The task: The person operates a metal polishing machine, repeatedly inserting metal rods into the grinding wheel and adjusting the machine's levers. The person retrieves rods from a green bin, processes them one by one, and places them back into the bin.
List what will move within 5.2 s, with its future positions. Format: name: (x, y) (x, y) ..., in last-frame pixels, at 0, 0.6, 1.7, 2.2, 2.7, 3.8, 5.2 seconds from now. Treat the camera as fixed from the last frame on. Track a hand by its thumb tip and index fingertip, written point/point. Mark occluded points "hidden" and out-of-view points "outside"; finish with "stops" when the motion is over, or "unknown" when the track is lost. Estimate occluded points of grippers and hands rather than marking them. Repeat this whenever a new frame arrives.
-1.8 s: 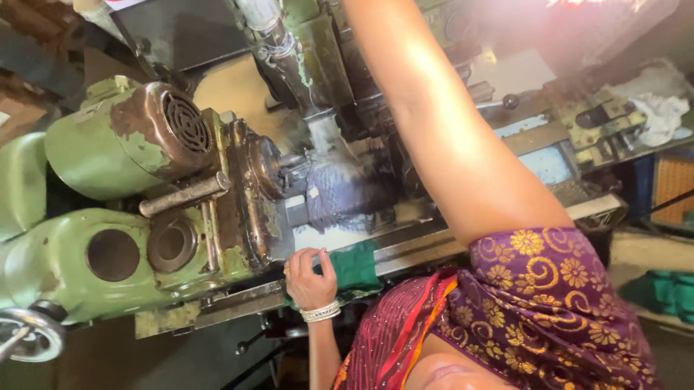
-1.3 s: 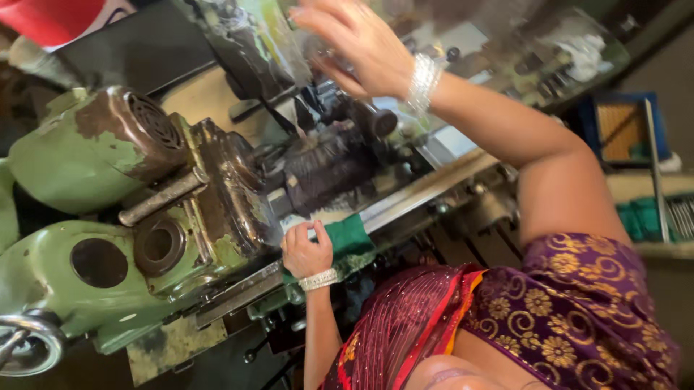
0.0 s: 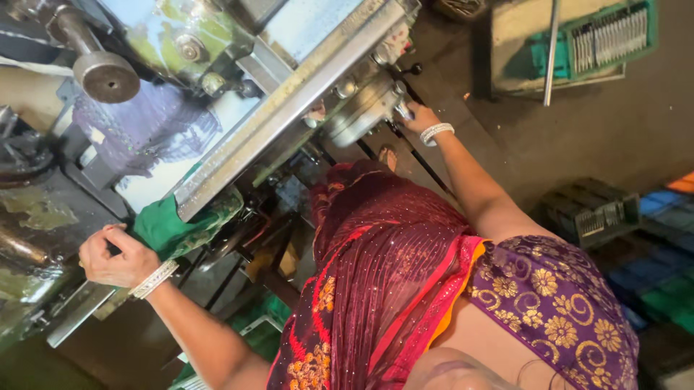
left hand: (110, 233)/(121, 231) (121, 227)/(132, 232) (121, 238)/(133, 240) (124, 231)/(133, 235) (121, 225)/(129, 229) stops
right hand: (393, 118)/(398, 101) (388, 116)/(395, 123) (386, 130)/(391, 131) (387, 128)/(390, 129) (393, 118)/(394, 119) (369, 148)/(373, 138) (381, 141)/(394, 127)

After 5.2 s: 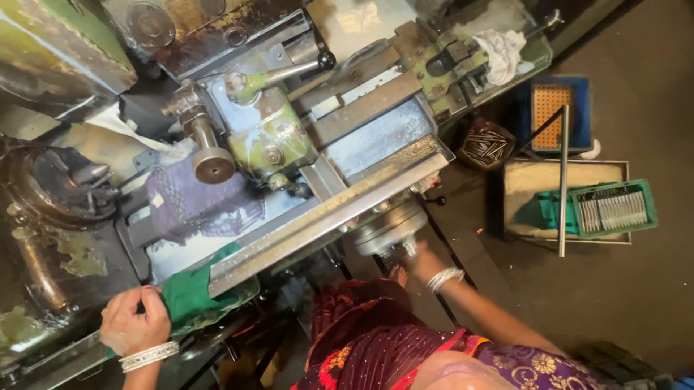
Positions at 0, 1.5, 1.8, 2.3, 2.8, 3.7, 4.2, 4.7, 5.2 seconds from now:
left hand: (143, 289)/(150, 294) (141, 292)/(150, 298) (141, 281)/(148, 287) (176, 278)/(168, 280) (269, 372)/(268, 375) outside outside outside (208, 384)/outside
right hand: (400, 259)/(413, 248) (382, 265)/(394, 252) (409, 237)/(419, 230) (412, 231)/(421, 216) (359, 239)/(357, 234) (311, 185)/(316, 180) (354, 196)/(354, 191) (343, 238)/(345, 241) (291, 319)/(290, 317)

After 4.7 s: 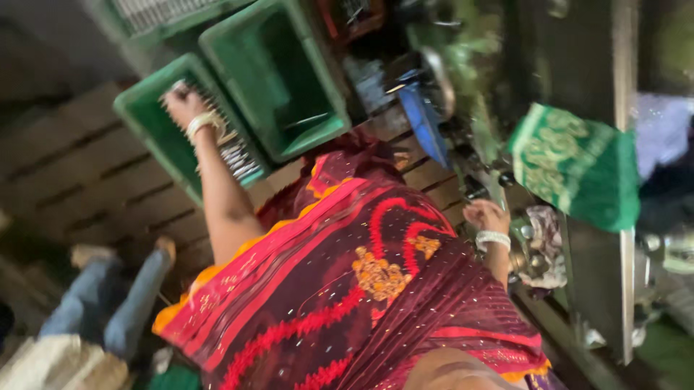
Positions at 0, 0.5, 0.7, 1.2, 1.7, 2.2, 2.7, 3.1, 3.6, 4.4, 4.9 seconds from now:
long steel rod: (180, 91) (431, 108) (630, 165) outside outside outside outside outside outside hidden hidden
short thin metal pin: hidden (490, 203) (638, 266) hidden hidden hidden hidden hidden hidden hidden hidden
left hand: (180, 69)/(176, 70) (432, 117)/(409, 104) (605, 173)/(583, 159) outside outside outside outside outside outside (615, 93)/(626, 77) (411, 9)/(407, 23)
right hand: (482, 198)/(475, 196) (492, 213)/(489, 208) (622, 276)/(619, 276) outside outside outside outside (684, 261)/(681, 263) (686, 281)/outside (602, 300)/(617, 289) unknown

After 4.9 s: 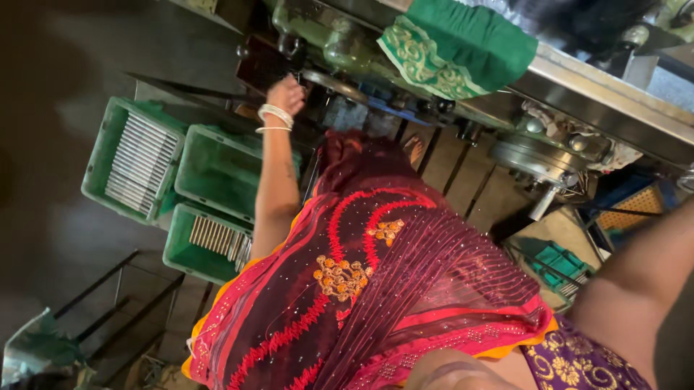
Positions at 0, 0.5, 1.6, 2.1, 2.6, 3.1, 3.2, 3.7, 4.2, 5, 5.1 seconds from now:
left hand: (292, 58)/(302, 67) (322, 40)/(321, 43) (339, 75)/(318, 79) (329, 46)/(306, 41) outside outside outside outside outside unknown

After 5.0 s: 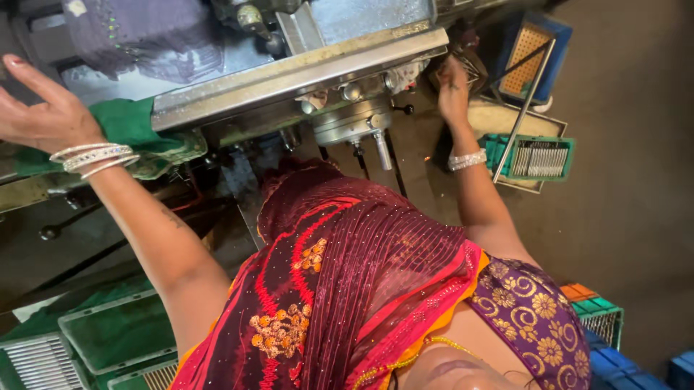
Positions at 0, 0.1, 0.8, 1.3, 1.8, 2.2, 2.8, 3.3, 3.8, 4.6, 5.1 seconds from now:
silver feed handwheel with crank: (352, 122) (352, 122) (352, 122) (352, 122) (332, 123) (352, 123) (347, 124) (357, 146) (353, 127) (353, 129) (355, 132)
short thin metal pin: hidden hidden hidden hidden hidden hidden (50, 127) (16, 181) (31, 126) (27, 133) (19, 147)
right hand: (443, 67)/(446, 53) (448, 55)/(456, 38) (409, 108)/(405, 110) (394, 112)/(388, 112) (347, 121)/(342, 114) (348, 153)/(350, 131) (368, 144)/(388, 108) (354, 167)/(362, 165) (363, 146)/(370, 143) (336, 156)/(340, 157) (351, 153)/(354, 155)

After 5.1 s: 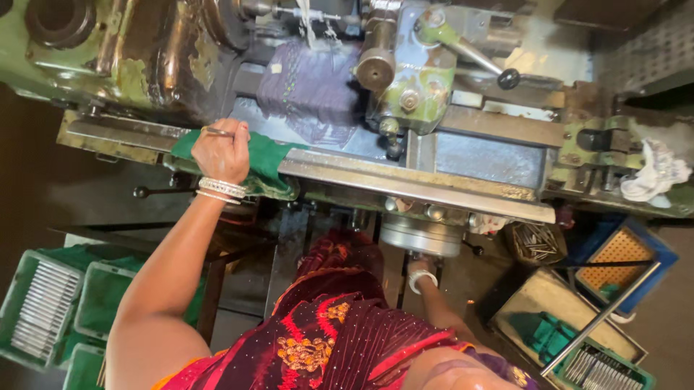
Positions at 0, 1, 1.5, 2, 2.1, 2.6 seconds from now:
short thin metal pin: (219, 132) (223, 129) (221, 125) (222, 127) (219, 128) (229, 120)
left hand: (245, 122)/(244, 136) (248, 120)/(247, 133) (247, 117)/(245, 130) (248, 119)/(246, 132) (245, 119)/(245, 132) (252, 113)/(249, 121)
right hand: (408, 250)/(410, 253) (415, 245)/(418, 253) (390, 241)/(389, 248) (426, 252)/(436, 248) (410, 249)/(419, 246) (416, 247)/(420, 249)

